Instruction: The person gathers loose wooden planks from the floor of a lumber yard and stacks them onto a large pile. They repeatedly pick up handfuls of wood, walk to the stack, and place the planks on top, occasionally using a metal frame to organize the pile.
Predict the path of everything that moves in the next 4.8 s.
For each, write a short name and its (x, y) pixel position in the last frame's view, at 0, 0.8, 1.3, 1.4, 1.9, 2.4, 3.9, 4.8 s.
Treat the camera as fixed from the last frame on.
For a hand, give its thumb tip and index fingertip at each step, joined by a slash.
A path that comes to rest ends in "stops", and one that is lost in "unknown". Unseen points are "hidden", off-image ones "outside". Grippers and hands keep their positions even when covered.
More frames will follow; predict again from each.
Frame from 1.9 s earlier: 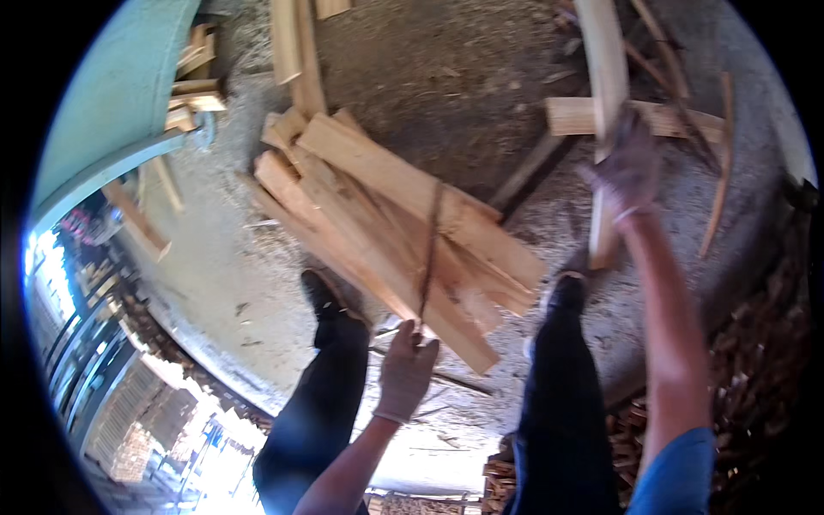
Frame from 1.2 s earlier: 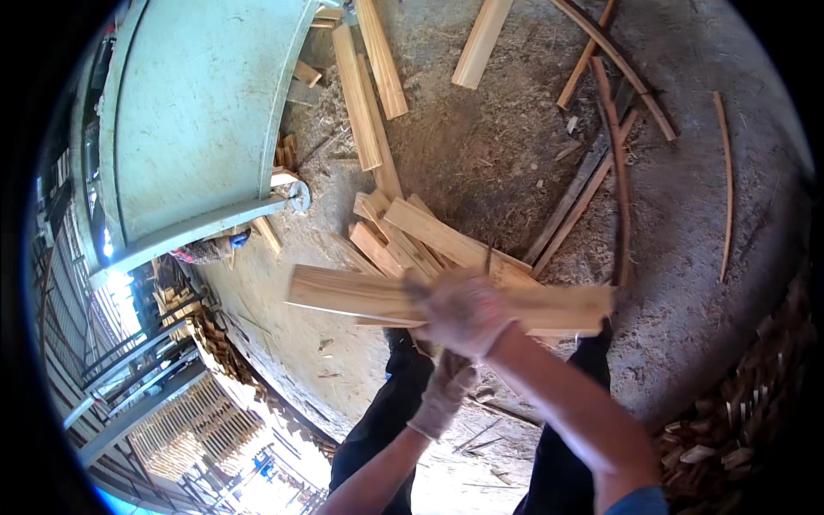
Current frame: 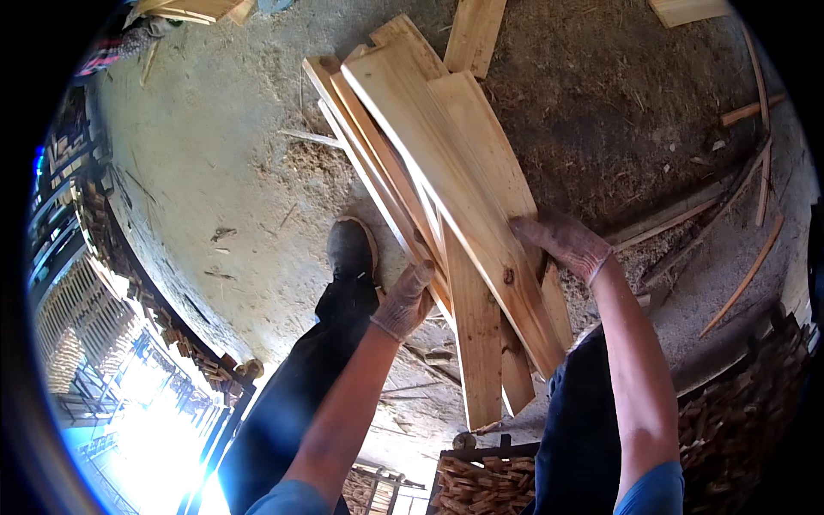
bundle of wide pale planks: (444, 219) (454, 306) hidden hidden hidden outside hidden hidden
long pale plank: (451, 206) (472, 279) hidden hidden hidden outside hidden hidden
small bunch of pale planks: (476, 32) (476, 32) (476, 32) (476, 32) (476, 32) (476, 32) (476, 32) outside
left hand: (426, 263)/(449, 241) (384, 325)/(415, 312) unknown
right hand: (506, 223)/(513, 222) (518, 351)/(497, 305) unknown

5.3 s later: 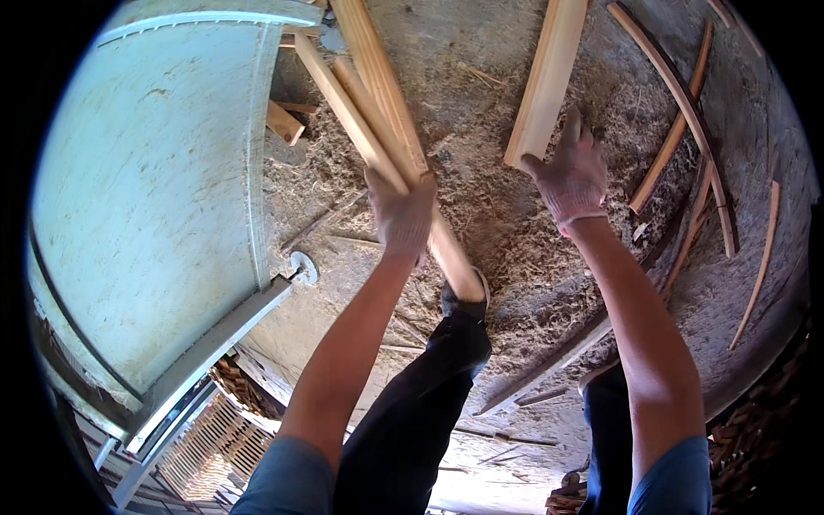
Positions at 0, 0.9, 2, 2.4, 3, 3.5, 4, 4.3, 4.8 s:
small bunch of pale planks: (380, 154) (452, 213) hidden hidden hidden hidden hidden hidden hidden
flat pale plank: (547, 77) (570, 203) hidden hidden hidden hidden hidden hidden hidden
narrow brown wood strip: (693, 219) (693, 219) (693, 219) (693, 219) (693, 219) (693, 219) (688, 243) (764, 237) (762, 232)
thin long wood strip: (762, 264) (762, 264) (762, 264) (762, 264) (762, 264) (762, 264) (762, 264) (762, 264) (746, 231)
dark bark-covered slab: (689, 116) (689, 116) (689, 116) (689, 116) (689, 116) (689, 116) (689, 116) (689, 116) (682, 161)
left hand: (429, 191)/(374, 167) (476, 238)/(472, 237) unknown
right hand: (532, 160)/(574, 114) (545, 329)/(552, 268) unknown

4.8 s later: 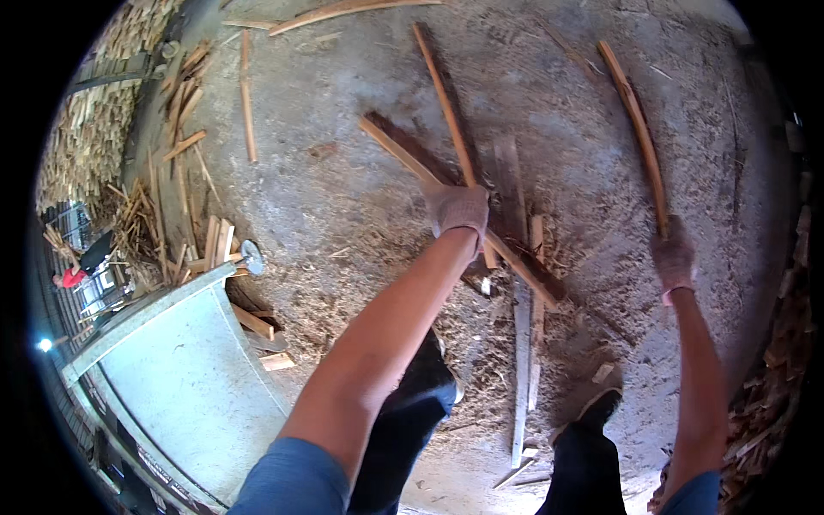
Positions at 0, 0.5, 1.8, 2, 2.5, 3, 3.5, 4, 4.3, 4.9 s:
narrow brown wood strip: (640, 142) (624, 234) hidden hidden outside hidden hidden hidden hidden hidden
thin long wood strip: (644, 148) (624, 280) hidden outside outside hidden hidden hidden hidden hidden
dark bark-covered slab: (461, 210) (435, 226) outside outside (347, 21) hidden hidden hidden hidden hidden
orange bark-edged strip: (453, 135) (414, 170) hidden outside outside hidden hidden hidden hidden hidden
bundle of bark-edged wood strips: hidden hidden outside outside outside outside outside (199, 5) (219, 33) (264, 62)
left hand: (473, 192)/(442, 187) (444, 183)/(424, 178) outside outside (374, 13)/(366, 47) (394, 10)/(390, 38) outside (204, 7)/(223, 11) (214, 39)/(230, 47) (250, 69)/(260, 86)
right hand: (658, 235)/(667, 215) (607, 329)/(613, 323) unknown

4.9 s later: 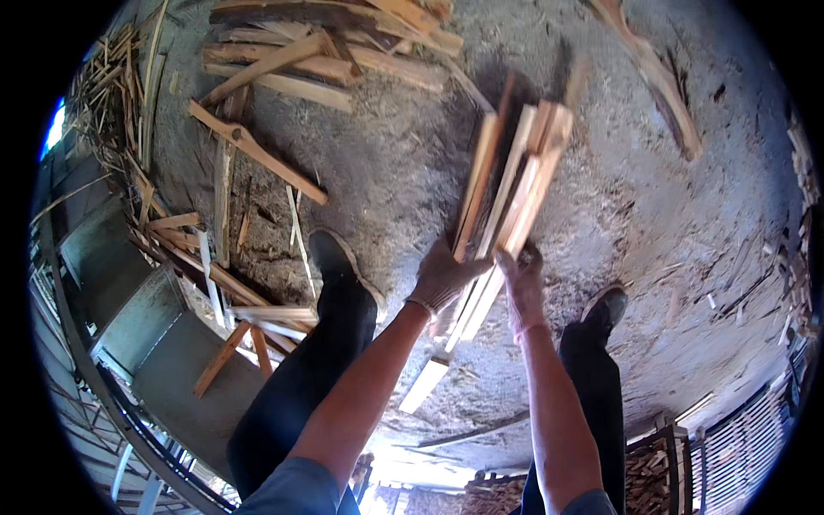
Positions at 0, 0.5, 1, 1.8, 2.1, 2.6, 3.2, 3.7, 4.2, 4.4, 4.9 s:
bundle of bark-edged wood strips: (502, 212) (500, 249) (287, 155) (288, 52) (288, 52) (288, 52) (290, 37) (298, 67) (319, 63) (263, 59) hidden
knotty orange wood strip: (255, 149) (255, 149) (255, 149) (255, 149) (259, 162) (272, 101) hidden hidden hidden hidden hidden
wavy-edged knotty plank: (654, 75) (654, 75) (654, 75) (654, 75) (621, 29) outside outside (274, 49) (301, 31) (248, 21) hidden
left hand: (494, 263)/(467, 229) (487, 297)/(485, 281) (268, 246)/(292, 225) (248, 118)/(253, 130) (281, 153)/(277, 164) (238, 105)/(263, 100) (237, 86)/(268, 76) (253, 105)/(283, 102) (261, 117)/(266, 102) (214, 139)/(215, 119) (42, 250)/(61, 224)
right hand: (498, 247)/(521, 240) (496, 291)/(506, 275) (230, 233)/(303, 184) outside (607, 33)/(625, 13) outside outside outside/(330, 29) (391, 27)/(386, 40) outside/(325, 24) unknown

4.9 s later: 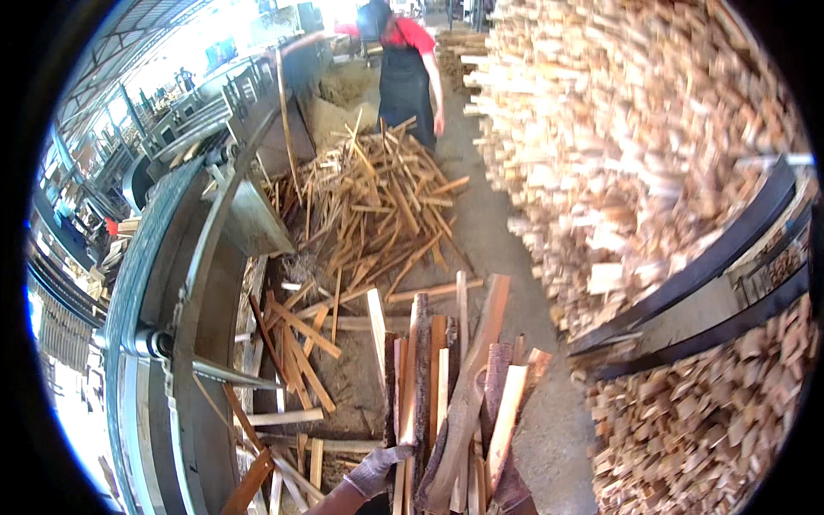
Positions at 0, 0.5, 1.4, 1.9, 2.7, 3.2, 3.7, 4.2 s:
bundle of bark-edged wood strips: (444, 399) (390, 311) (427, 172) (419, 140) (414, 120) (441, 113) stops
wavy-edged knotty plank: (466, 393) (406, 285) (437, 155) (428, 130) (421, 112) (445, 105) (449, 104) (445, 110)
left hand: (406, 449)/(411, 446) (347, 337)/(359, 341) (402, 176)/(408, 186) (399, 141)/(404, 153) (402, 116)/(406, 126) (430, 107)/(433, 117) (433, 91)/(434, 100) (431, 93)/(426, 111)
right hand: (499, 444)/(482, 438) (453, 334)/(424, 349) (476, 168)/(458, 191) (459, 136)/(444, 156) (450, 117)/(437, 130) (473, 114)/(467, 120) (477, 121)/(467, 131) (478, 130)/(470, 137)

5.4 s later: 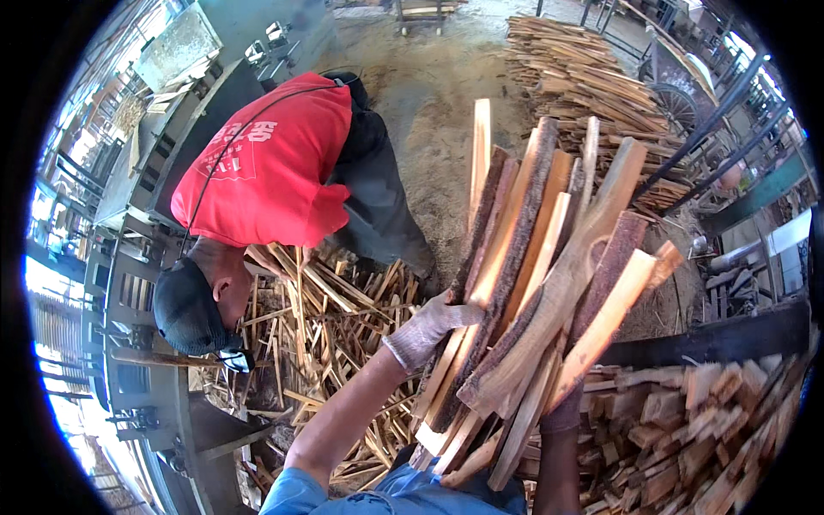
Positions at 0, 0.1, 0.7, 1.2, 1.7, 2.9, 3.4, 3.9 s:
bundle of bark-edged wood strips: (534, 296) (545, 291) (560, 295) (558, 258) (552, 257) (660, 93) (645, 132) (644, 149)
wavy-edged knotty plank: (563, 283) (573, 282) (616, 319) (588, 275) (568, 278) (649, 122) (659, 143) hidden
left hand: (483, 310)/(483, 305) (497, 302)/(482, 293) (525, 284)/(518, 274) (508, 250)/(496, 242) (502, 249)/(499, 243) (611, 85)/(611, 100) (618, 130)/(608, 117) (617, 121)/(611, 121)
right hand: (572, 361)/(559, 350) (583, 365)/(568, 354) (583, 381)/(568, 369) (578, 351)/(563, 336) (551, 363)/(542, 335) (660, 148)/(640, 147) (623, 158)/(642, 177) (603, 137)/(624, 153)

